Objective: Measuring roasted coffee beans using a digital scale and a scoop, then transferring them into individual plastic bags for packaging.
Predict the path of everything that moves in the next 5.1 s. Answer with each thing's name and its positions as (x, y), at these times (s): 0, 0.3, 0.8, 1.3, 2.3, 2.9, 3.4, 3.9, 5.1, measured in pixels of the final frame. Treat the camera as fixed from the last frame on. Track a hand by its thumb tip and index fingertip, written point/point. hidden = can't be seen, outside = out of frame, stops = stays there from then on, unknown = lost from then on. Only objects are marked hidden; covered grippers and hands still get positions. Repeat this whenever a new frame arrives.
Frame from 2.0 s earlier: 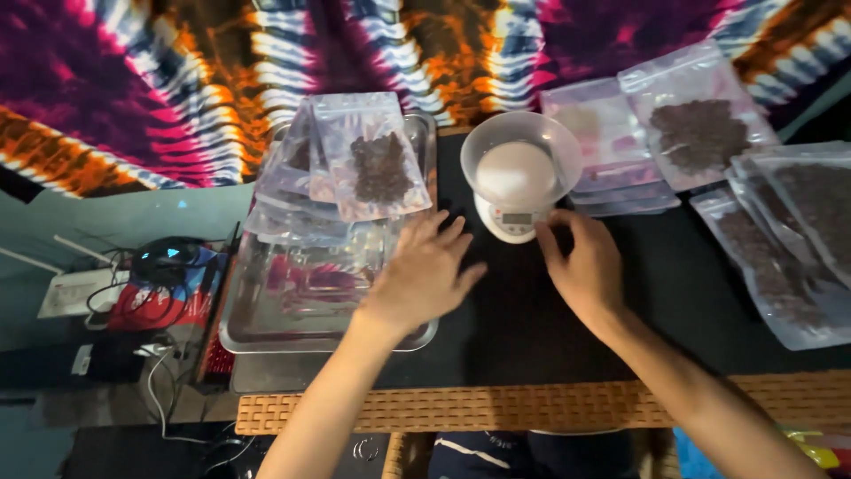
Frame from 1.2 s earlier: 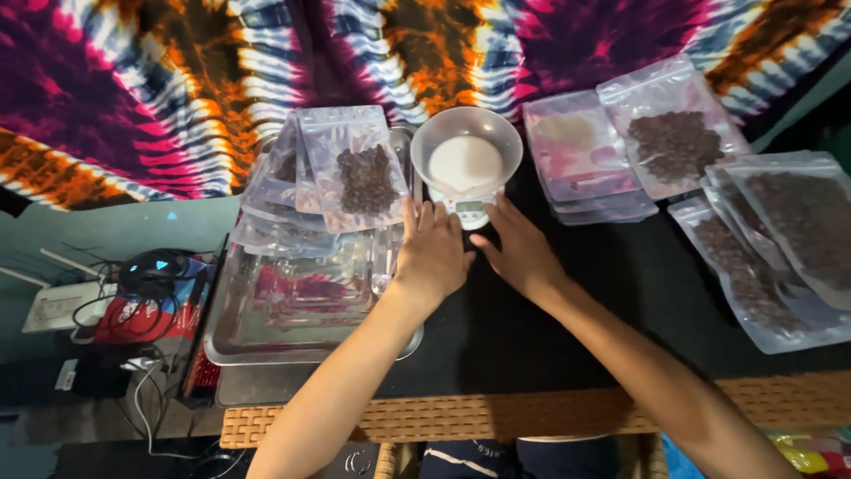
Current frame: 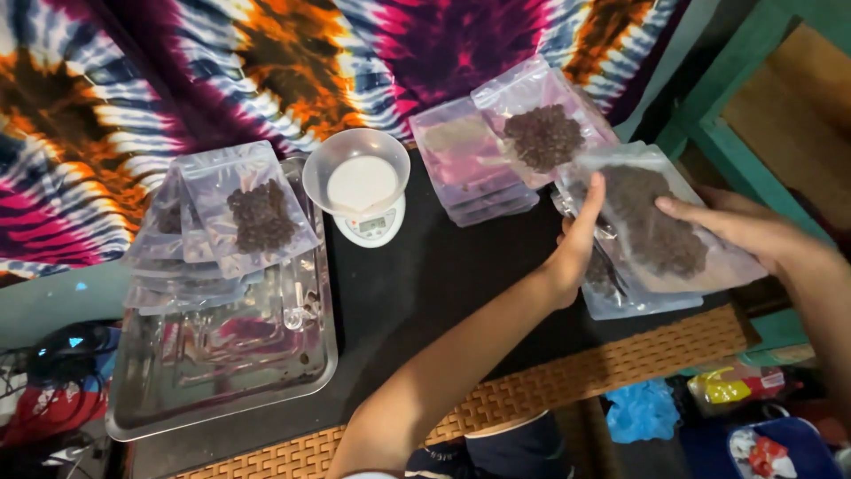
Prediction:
stack of large coffee bean bags: (648, 229) (633, 236) (637, 271) (478, 275) (487, 263) (172, 309) (169, 335) (156, 347) (198, 328)
left hand: (598, 179)/(576, 197) (625, 214)/(583, 217) (648, 293)/(585, 236) (485, 345)/(426, 261) (459, 312)/(409, 244) (143, 290)/(143, 288) (137, 328)/(152, 335) (126, 341)/(127, 336) (111, 352)/(77, 335)
right hand: (655, 197)/(676, 188) (644, 213)/(654, 214) (647, 284)/(658, 238) (513, 277)/(479, 288) (487, 311)/(483, 260) (116, 326)/(182, 270) (117, 352)/(213, 305) (133, 397)/(228, 304) (253, 328)/(270, 321)

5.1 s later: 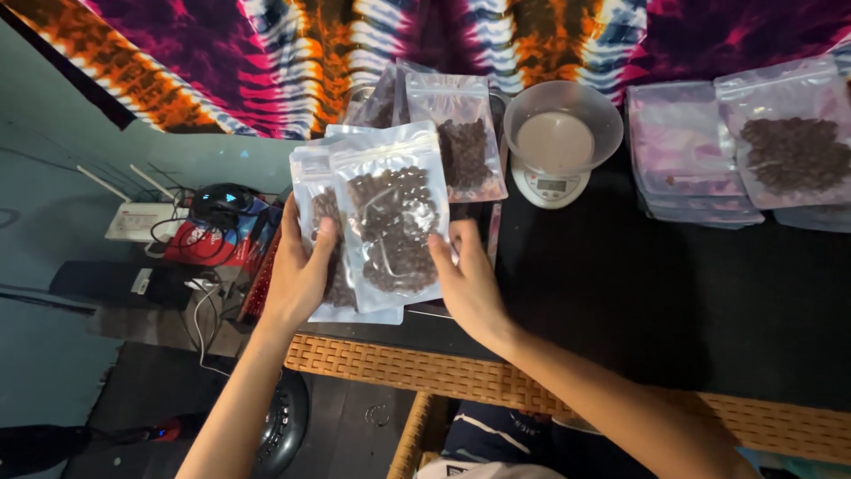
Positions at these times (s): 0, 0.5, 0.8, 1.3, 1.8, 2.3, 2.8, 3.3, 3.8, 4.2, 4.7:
stack of large coffee bean bags: (376, 222) (372, 208) (349, 221) (397, 213) (716, 288) (820, 225) (723, 115) (717, 128) (717, 123) (727, 113) (706, 121)
left hand: (339, 214)/(300, 190) (328, 179)/(300, 171) (360, 198)/(329, 180) (412, 175)/(349, 169) (735, 259)/(671, 255) (800, 189)/(761, 192) (741, 82)/(668, 111) (733, 77)/(643, 77) (728, 229)/(738, 137) (748, 205)/(742, 115) (711, 199)/(715, 136)
right hand: (428, 240)/(438, 240) (381, 228)/(428, 211) (343, 244)/(398, 223) (442, 225)/(464, 208) (771, 347)/(752, 284) outside (757, 85)/(767, 123) (738, 129)/(788, 113) (751, 122)/(789, 99) (775, 110)/(791, 85) (740, 127)/(757, 109)

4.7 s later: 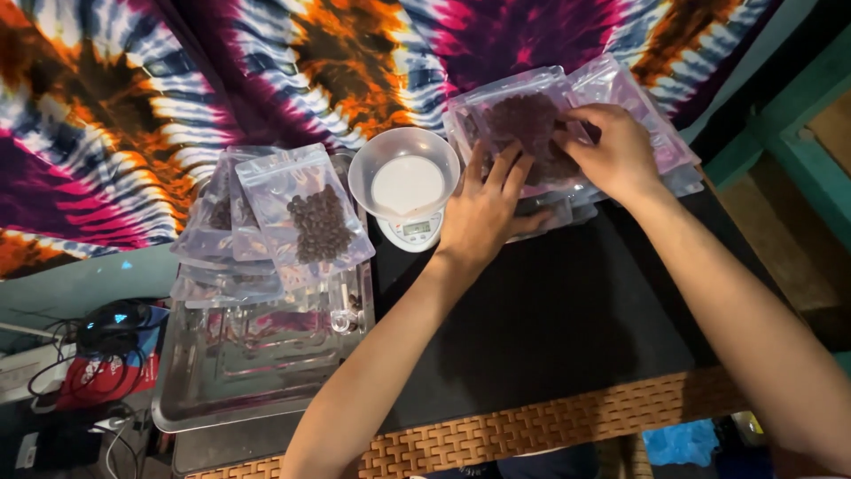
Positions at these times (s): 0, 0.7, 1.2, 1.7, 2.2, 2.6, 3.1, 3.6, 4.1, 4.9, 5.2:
stack of large coffee bean bags: (525, 136) (512, 153) stops
left hand: (548, 207)/(526, 155) (469, 257)/(427, 191) (425, 266)/(411, 279) (436, 294)/(425, 288) (344, 250)/(379, 272) (488, 348)/(480, 269) (510, 367)/(520, 302) (368, 261)/(434, 241) (498, 358)/(495, 285) (480, 321)/(501, 290) (500, 349)/(509, 324)
right hand: (553, 135)/(563, 115) (547, 142)/(547, 127) (586, 364)/(605, 404) (545, 458)/(565, 460) (427, 285)/(422, 241) (479, 223)/(417, 229) (514, 237)/(417, 237) (392, 407)/(361, 340) (508, 253)/(445, 224) (499, 250)/(455, 247) (519, 226)/(471, 218)

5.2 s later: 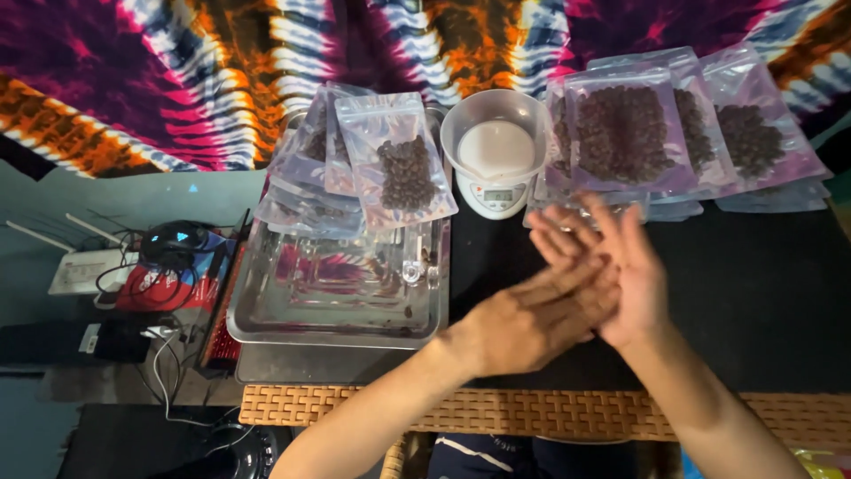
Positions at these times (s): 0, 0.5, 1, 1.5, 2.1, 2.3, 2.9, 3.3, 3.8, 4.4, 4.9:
small zip bag of coffee beans: (395, 161) (394, 156) (372, 135) (361, 130) (371, 136) (373, 137) (386, 150) stops
left hand: (598, 324)/(614, 301) (427, 226)/(438, 181) (383, 203)/(395, 178) (400, 213)/(379, 172) (399, 209)/(388, 168) (400, 209)/(390, 166) (397, 219)/(399, 177) (399, 219)/(408, 214) (543, 254)/(520, 263) (524, 261)/(528, 286) (502, 228)/(499, 246)
right hand: (637, 204)/(576, 190) (633, 224)/(574, 215) (623, 232)/(566, 227) (617, 234)/(566, 229) (621, 233)/(571, 227) (623, 234)/(572, 225) (578, 242)/(595, 215) (574, 239)/(588, 198) (575, 248)/(568, 254) (580, 226)/(575, 232) (551, 243)/(560, 227)

